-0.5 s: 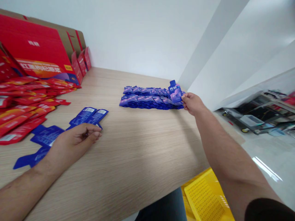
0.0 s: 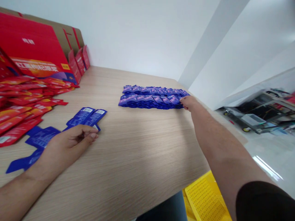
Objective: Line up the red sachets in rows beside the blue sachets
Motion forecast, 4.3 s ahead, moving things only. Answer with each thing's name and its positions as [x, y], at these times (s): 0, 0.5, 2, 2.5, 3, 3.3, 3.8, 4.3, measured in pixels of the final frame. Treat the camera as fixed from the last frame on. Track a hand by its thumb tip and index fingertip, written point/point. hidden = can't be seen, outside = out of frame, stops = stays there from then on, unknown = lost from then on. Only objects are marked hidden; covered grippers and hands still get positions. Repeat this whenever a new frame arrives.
blue sachet: [45, 136] [45, 136] [123, 120] [186, 94] hidden hidden hidden hidden
left hand: [96, 134]/[95, 134] [95, 133]/[95, 131] [81, 132]/[88, 125] [81, 132]/[86, 127] [81, 131]/[84, 128] [83, 131]/[86, 128] [83, 133]/[91, 126] [86, 133]/[90, 128]
right hand: [177, 101]/[180, 101] [178, 100]/[179, 103] [137, 117]/[142, 119] [189, 96]/[193, 97] unknown

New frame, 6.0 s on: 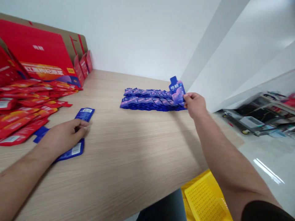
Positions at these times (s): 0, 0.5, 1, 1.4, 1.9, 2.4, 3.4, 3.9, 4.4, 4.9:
blue sachet: [177, 91] [186, 101] hidden hidden hidden hidden hidden hidden hidden hidden
blue sachet: [68, 152] [68, 152] [68, 152] [68, 152] [68, 152] [66, 151] [149, 97] hidden hidden hidden
blue sachet: [84, 115] [84, 115] [84, 115] [84, 115] [84, 115] [84, 115] [84, 115] [84, 115] [84, 115] [90, 119]
left hand: [87, 126]/[86, 126] [86, 124]/[83, 129] [89, 125]/[85, 129] [75, 125]/[78, 119] [74, 128]/[79, 123] [75, 128]/[79, 123] [76, 128]/[79, 124] [76, 127]/[79, 124] [76, 127]/[80, 122] [79, 129]/[86, 120]
right hand: [183, 95]/[184, 98] [188, 98]/[189, 100] [191, 97]/[192, 98] [160, 117]/[161, 117] [91, 156]/[86, 146] [83, 150]/[86, 150] [152, 100]/[151, 102] [154, 101]/[154, 103] [122, 118]/[121, 116] [101, 121]/[91, 115]

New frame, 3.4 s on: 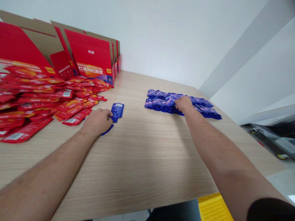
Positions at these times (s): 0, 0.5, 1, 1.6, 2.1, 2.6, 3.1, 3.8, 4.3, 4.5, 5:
blue sachet: [117, 111] [117, 111] [117, 111] [120, 113] [125, 108] [157, 105] [179, 103] hidden hidden hidden hidden
blue sachet: [107, 130] [107, 130] [107, 130] [107, 130] [107, 130] [107, 130] [107, 130] [114, 130] [115, 130] [115, 130] [115, 124]
left hand: [110, 119]/[111, 116] [110, 119]/[111, 116] [110, 118]/[112, 114] [112, 120]/[117, 114] [113, 121]/[114, 111] [114, 120]/[115, 113] [114, 119]/[114, 114] [115, 117]/[120, 112] [113, 116]/[118, 110] [113, 116]/[118, 109] [112, 110]/[113, 106]
right hand: [174, 103]/[174, 104] [177, 104]/[176, 106] [146, 116]/[145, 114] [128, 116]/[121, 110] [130, 106]/[127, 108] unknown

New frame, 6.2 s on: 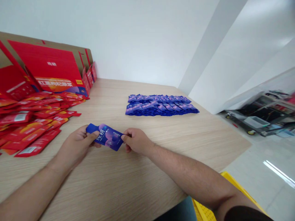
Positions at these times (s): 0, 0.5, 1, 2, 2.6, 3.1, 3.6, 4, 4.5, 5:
blue sachet: [107, 136] [164, 106] [184, 105] hidden hidden hidden hidden hidden hidden hidden
left hand: [104, 133]/[98, 133] [109, 136]/[104, 140] [110, 136]/[103, 140] [110, 137]/[104, 140] [111, 139]/[104, 139] [109, 139]/[105, 140] [110, 139]/[106, 141] [110, 139]/[106, 141] [106, 142]/[106, 143] [54, 140]/[46, 128]
right hand: [121, 138]/[122, 141] [171, 110]/[172, 110] [186, 103]/[187, 104] [173, 120]/[177, 122] [122, 155]/[121, 153] [121, 151]/[121, 151] [138, 132]/[138, 134] [136, 141]/[137, 142] [137, 139]/[140, 142] [137, 138]/[140, 140]

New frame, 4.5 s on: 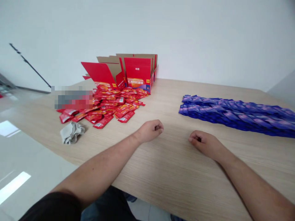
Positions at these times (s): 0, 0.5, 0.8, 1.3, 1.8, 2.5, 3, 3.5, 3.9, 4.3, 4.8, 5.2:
red sachet: hidden hidden hidden hidden [148, 120] [178, 140] [171, 143] [175, 139] [196, 127] [196, 130] [204, 132] [203, 134]
red sachet: hidden hidden hidden hidden hidden [167, 132] [167, 132] [167, 132] [167, 132] [167, 133] [166, 131] [168, 122]
red sachet: hidden hidden hidden hidden [128, 121] [153, 143] stops
left hand: [161, 130]/[161, 130] [132, 116]/[130, 108] [133, 114]/[127, 106] [136, 115]/[130, 106] [145, 132]/[143, 120] [161, 121]/[157, 113] [167, 133]/[163, 121] [166, 137]/[169, 129] [170, 145]/[170, 130] [167, 141]/[170, 133] [164, 135]/[166, 128] [165, 122]/[167, 120]
right hand: [189, 139]/[192, 143] [190, 138]/[192, 141] [190, 137]/[192, 140] [191, 137]/[191, 139] [190, 137]/[190, 139] [187, 139]/[187, 135] [179, 149]/[176, 138] [176, 144]/[172, 145] [202, 126]/[197, 126] [203, 127]/[197, 127] [212, 131]/[206, 130] [207, 130]/[206, 133]

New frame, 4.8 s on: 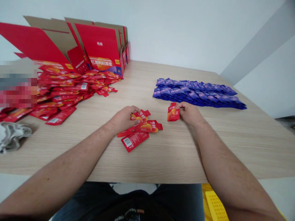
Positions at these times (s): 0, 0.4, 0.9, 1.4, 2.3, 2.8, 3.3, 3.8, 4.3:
red sachet: [174, 112] [173, 114] [168, 115] stops
red sachet: [140, 116] [142, 107] [152, 116] [154, 116] [160, 115] stops
red sachet: [148, 126] [148, 126] [148, 126] [148, 126] [148, 126] [155, 130] [149, 114] stops
left hand: [138, 121]/[140, 113] [138, 107]/[141, 105] [148, 112]/[149, 110] [148, 119]/[152, 115] [152, 121]/[151, 116] [148, 128]/[149, 125] [144, 112]/[144, 114] [143, 112]/[142, 114] [138, 139]/[133, 132]
right hand: [179, 111]/[175, 110] [175, 110]/[175, 113] [171, 113]/[169, 114] [169, 114]/[168, 114] [168, 113]/[167, 110] stops

